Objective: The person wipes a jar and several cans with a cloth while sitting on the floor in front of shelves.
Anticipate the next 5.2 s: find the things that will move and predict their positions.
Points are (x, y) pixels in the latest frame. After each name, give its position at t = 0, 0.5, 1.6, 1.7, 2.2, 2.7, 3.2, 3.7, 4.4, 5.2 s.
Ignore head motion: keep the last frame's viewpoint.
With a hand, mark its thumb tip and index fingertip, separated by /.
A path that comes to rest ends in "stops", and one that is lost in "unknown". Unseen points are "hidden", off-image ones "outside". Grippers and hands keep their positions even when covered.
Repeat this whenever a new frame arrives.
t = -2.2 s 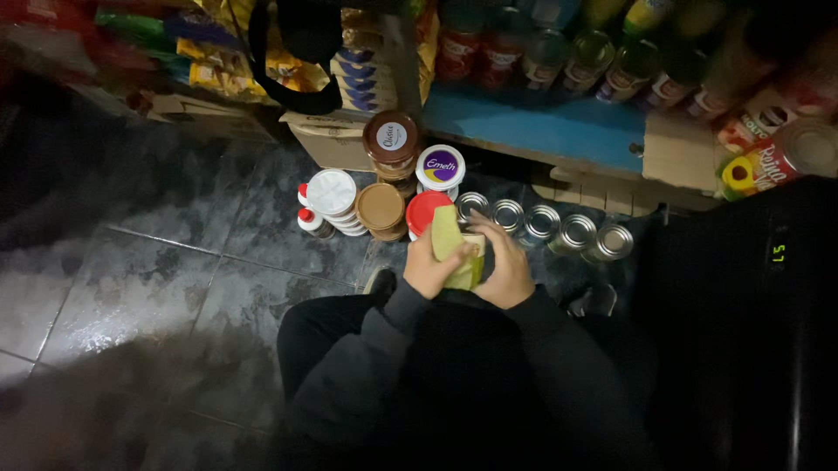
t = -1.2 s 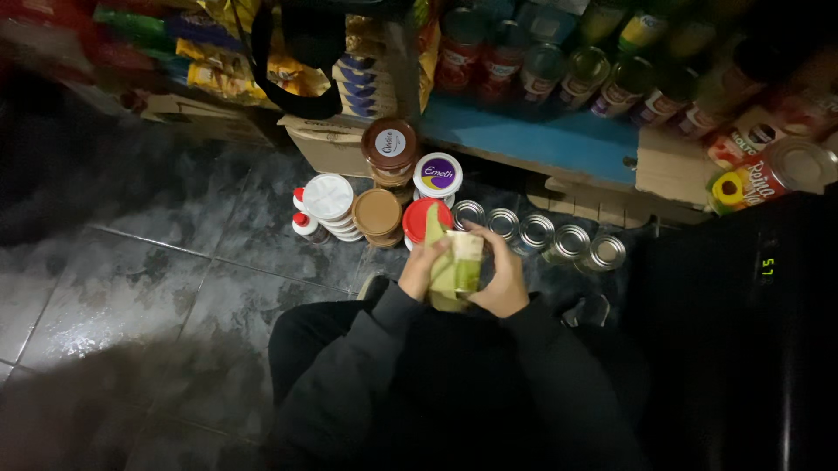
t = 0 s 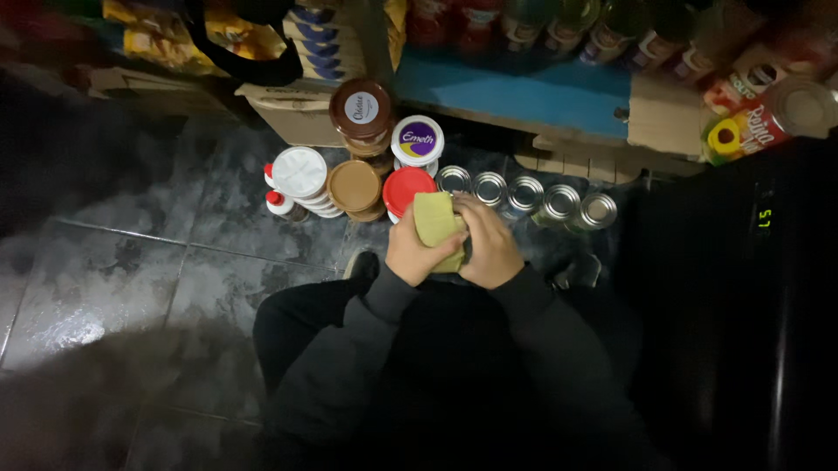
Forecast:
yellow-green cloth: (437, 225) (441, 264) (423, 253) (426, 249) (439, 268) (431, 260) (428, 260) (435, 246) (446, 237) (449, 229)
can with green and cream label: (461, 233) (461, 223) (447, 235) (449, 233) (456, 227) (452, 231) (449, 232) (473, 205) (512, 198) (497, 216)
left hand: (465, 242)/(430, 200) (444, 213)/(460, 210) (431, 210)/(441, 204) (439, 210)/(441, 205) (444, 222)/(452, 207) (439, 217)/(448, 206) (429, 205)/(444, 200) (450, 207)/(455, 208) (428, 200)/(442, 197) (478, 241)/(462, 203)
right hand: (447, 241)/(450, 203) (439, 258)/(472, 187) (430, 266)/(450, 198) (432, 261)/(453, 196) (441, 267)/(468, 195) (437, 266)/(464, 195) (430, 266)/(459, 199) (452, 244)/(497, 186) (551, 190)/(522, 175) (528, 199)/(504, 184)

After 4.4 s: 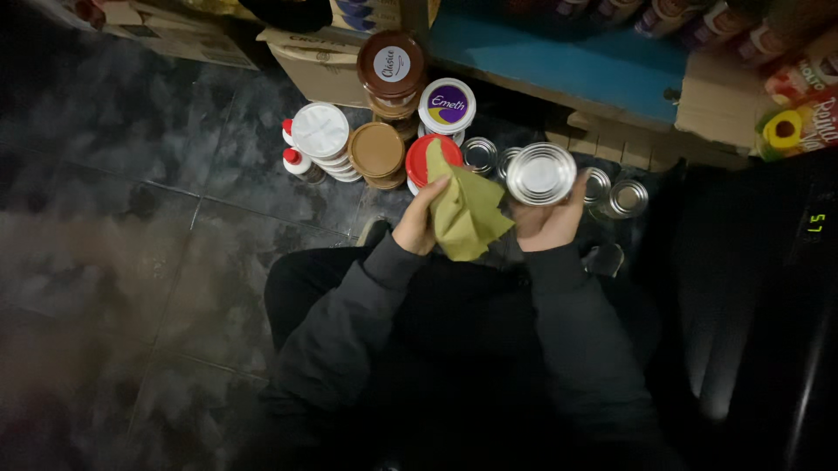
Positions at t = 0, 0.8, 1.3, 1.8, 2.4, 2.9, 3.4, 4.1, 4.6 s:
can with green and cream label: (541, 177) (523, 194) (504, 195) (505, 198) (500, 199) (514, 199) (509, 197) (514, 200) (500, 198)
left hand: (453, 171)/(467, 169) (503, 219)/(490, 177) (485, 187)/(482, 180) (475, 195)/(473, 193) (460, 190)/(460, 195) (490, 219)/(480, 184) (501, 242)/(482, 180) (493, 209)/(482, 209) (470, 184)/(469, 187)
right hand: (586, 172)/(554, 153) (559, 179)/(534, 161) (518, 189)/(495, 159) (528, 184)/(515, 162) (501, 185)/(497, 162) (541, 178)/(512, 167) (516, 189)/(497, 161) (540, 182)/(515, 162) (507, 194)/(498, 157)

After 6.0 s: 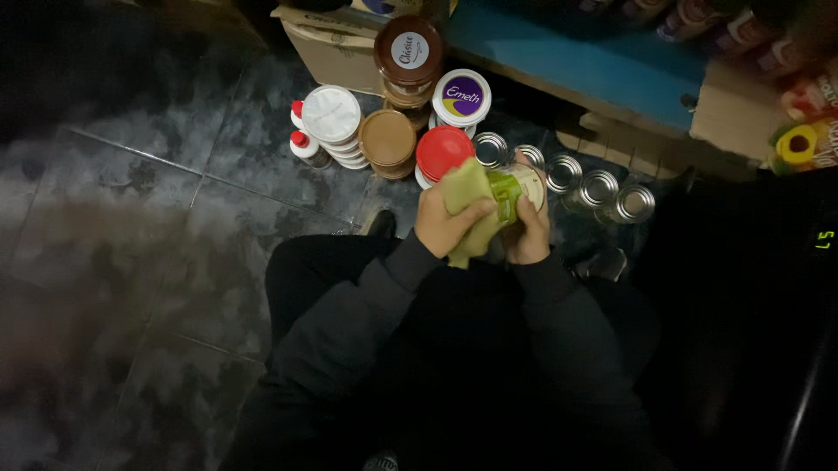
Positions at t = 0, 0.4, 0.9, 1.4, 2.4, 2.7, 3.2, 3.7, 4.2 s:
yellow-green cloth: (469, 209) (467, 217) (467, 214) (478, 216) (488, 220) (467, 216) (462, 208) (463, 208) (477, 201)
can with green and cream label: (513, 194) (519, 200) (506, 199) (517, 201) (522, 201) (513, 199) (548, 181) (561, 174) (525, 184)
left hand: (492, 207)/(475, 183) (500, 214)/(493, 178) (493, 191)/(473, 181) (513, 238)/(500, 177) (526, 239)/(493, 177) (481, 185)/(475, 185) (457, 168)/(476, 153) (476, 175)/(474, 153) (496, 193)/(485, 159)
right hand: (521, 192)/(525, 161) (548, 179)/(523, 164) (515, 198)/(509, 169) (545, 184)/(524, 159) (545, 193)/(524, 158) (534, 175)/(521, 157) (584, 173)/(574, 145) (519, 181)/(611, 143) (527, 181)/(538, 152)

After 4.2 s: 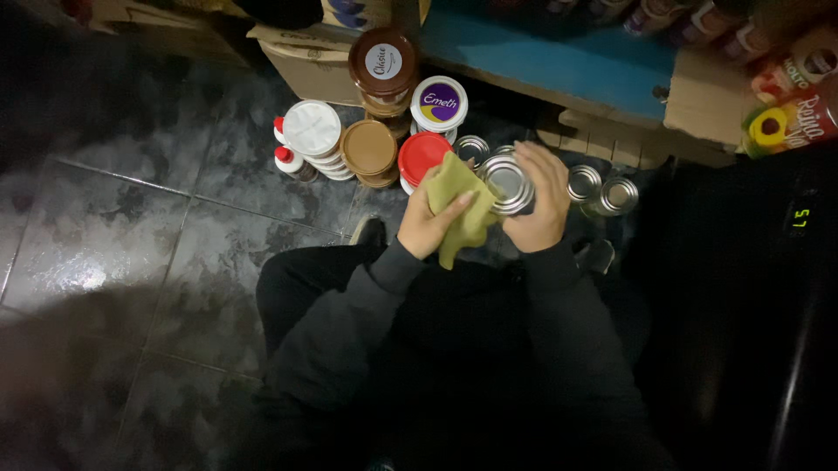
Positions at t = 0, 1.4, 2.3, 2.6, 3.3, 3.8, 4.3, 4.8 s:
yellow-green cloth: (461, 204) (460, 219) (461, 226) (462, 227) (459, 217) (459, 223) (463, 229) (461, 229)
can with green and cream label: (505, 184) (488, 195) (471, 197) (472, 196) (476, 193) (474, 196) stops
left hand: (479, 195)/(466, 162) (483, 222)/(469, 171) (456, 185)/(452, 174) (468, 185)/(459, 171) (481, 214)/(465, 161) (469, 198)/(457, 172) (454, 182)/(450, 169) (467, 191)/(453, 176)
right hand: (507, 181)/(514, 152) (466, 215)/(480, 170) (455, 205)/(466, 176) (460, 196)/(468, 176) (465, 215)/(478, 166) (461, 198)/(470, 176) (452, 208)/(479, 174) (458, 198)/(474, 177)

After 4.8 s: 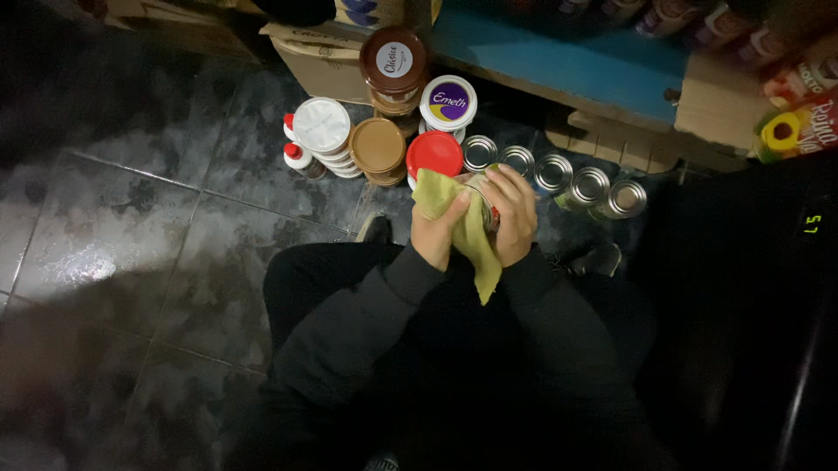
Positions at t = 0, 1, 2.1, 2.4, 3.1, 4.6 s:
yellow-green cloth: (469, 229) (453, 218) (489, 285) (487, 288) (485, 289) (467, 291)
can with green and cream label: (483, 200) (485, 208) (559, 169) (490, 197) (494, 174) (515, 145)
left hand: (476, 191)/(462, 176) (473, 193)/(458, 182) (481, 293)/(474, 283) (480, 299)/(471, 284) (479, 302)/(468, 287) (478, 301)/(467, 274)
right hand: (466, 198)/(483, 177) (466, 200)/(477, 177) (534, 189)/(583, 143) (477, 221)/(501, 178) (480, 198)/(512, 154) (783, 34)/outside

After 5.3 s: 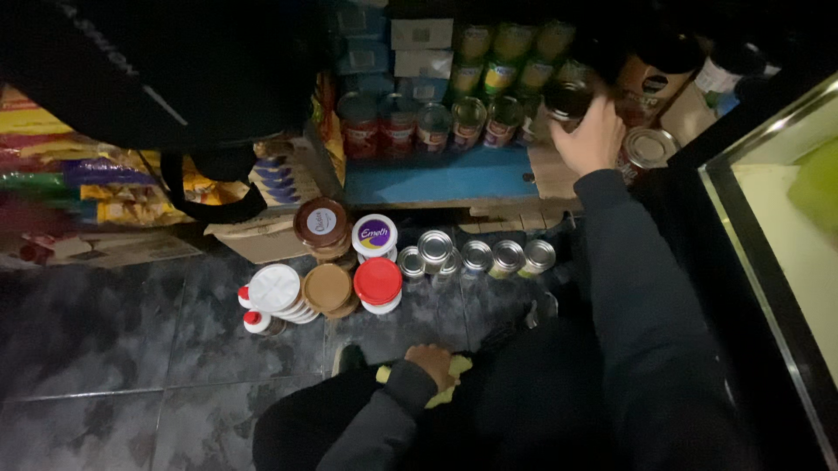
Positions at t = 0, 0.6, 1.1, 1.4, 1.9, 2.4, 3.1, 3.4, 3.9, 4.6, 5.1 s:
yellow-green cloth: (448, 378) (443, 337) (432, 304) (426, 316) (411, 293) (422, 302) (384, 290) (398, 296) (399, 298) (405, 298) (402, 305)
can with green and cream label: (568, 101) (511, 225) (471, 242) (462, 240) (456, 268) (455, 270) (427, 289) (440, 272) (436, 279) (444, 273) (444, 273)
left hand: (460, 384)/(444, 361) (453, 330)/(438, 317) (378, 282)/(424, 266) (404, 311)/(420, 267) (437, 300)/(367, 260) (414, 292)/(394, 274) (364, 284)/(395, 273) (381, 288)/(398, 288) (397, 294)/(407, 289) (402, 292)/(398, 269) (385, 291)/(390, 264)
right hand: (551, 120)/(593, 100) (536, 206)/(514, 208) (489, 224)/(469, 223) (481, 225)/(461, 219) (469, 260)/(439, 246) (474, 282)/(450, 240) (415, 312)/(435, 264) (427, 288)/(449, 257) (425, 297)/(444, 260) (442, 289)/(455, 255) (437, 290)/(453, 256)

